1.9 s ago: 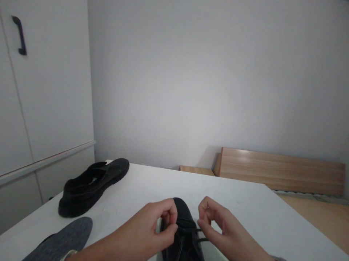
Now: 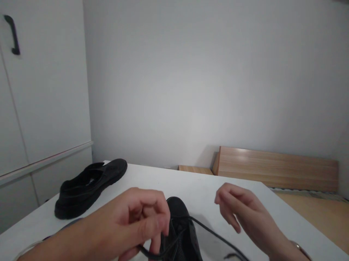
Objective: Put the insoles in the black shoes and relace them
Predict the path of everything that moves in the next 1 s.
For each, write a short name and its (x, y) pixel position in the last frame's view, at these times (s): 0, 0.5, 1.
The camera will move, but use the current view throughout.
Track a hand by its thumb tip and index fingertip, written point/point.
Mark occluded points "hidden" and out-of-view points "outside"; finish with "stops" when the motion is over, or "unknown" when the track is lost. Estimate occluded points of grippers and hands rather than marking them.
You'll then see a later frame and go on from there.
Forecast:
black shoelace: (188, 223) (181, 220) (184, 217)
left hand: (175, 216)/(162, 234) (175, 218)/(179, 224) (154, 215)/(153, 216)
right hand: (218, 189)/(214, 205) (188, 210)/(187, 218) (209, 228)/(207, 225)

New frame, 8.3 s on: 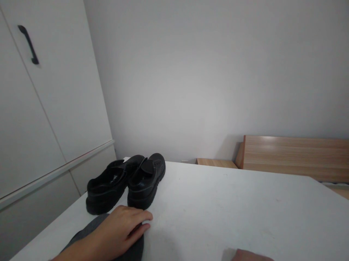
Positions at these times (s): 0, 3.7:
black leather shoe: (146, 181) outside
gray insole: (133, 251) outside

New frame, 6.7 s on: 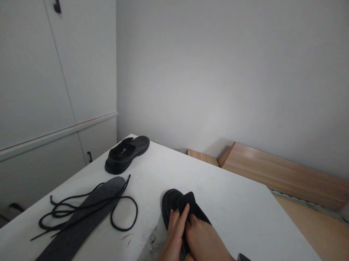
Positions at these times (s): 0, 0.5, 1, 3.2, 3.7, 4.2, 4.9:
black leather shoe: (184, 214) (188, 220) (188, 217) (194, 230) stops
black shoelace: (113, 204) (113, 204) (113, 204) (157, 237) (214, 229) (192, 199) (204, 211)
left hand: (183, 255)/(187, 209) outside/(188, 210) (181, 257)/(186, 210) (174, 215)/(168, 203) (133, 167)/(137, 155) (163, 209)/(167, 212) (164, 201)/(170, 194)

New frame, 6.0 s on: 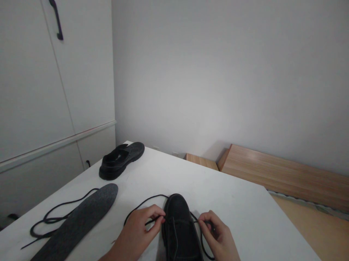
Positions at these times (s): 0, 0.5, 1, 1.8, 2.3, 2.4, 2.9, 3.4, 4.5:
black leather shoe: (181, 231) (181, 231) (181, 231) (179, 241) (182, 248) (182, 248) (182, 248) (182, 248) (184, 238)
black shoelace: (167, 203) (167, 203) (166, 203) (151, 198) (197, 213) (197, 213) (181, 207) (183, 191) hidden
left hand: (161, 217)/(166, 220) (161, 219)/(166, 221) (165, 219)/(171, 222) (178, 219)/(178, 219) (193, 203)/(194, 209) (195, 202)/(195, 209) (167, 196)/(165, 193) (179, 172)/(178, 174) (198, 251)/(193, 218)
right hand: (199, 219)/(198, 225) (196, 222)/(194, 227) (200, 228)/(189, 223) (199, 224)/(186, 221) (195, 206)/(195, 207) (195, 206)/(195, 205) (197, 205)/(195, 205) (192, 208)/(189, 208) unknown

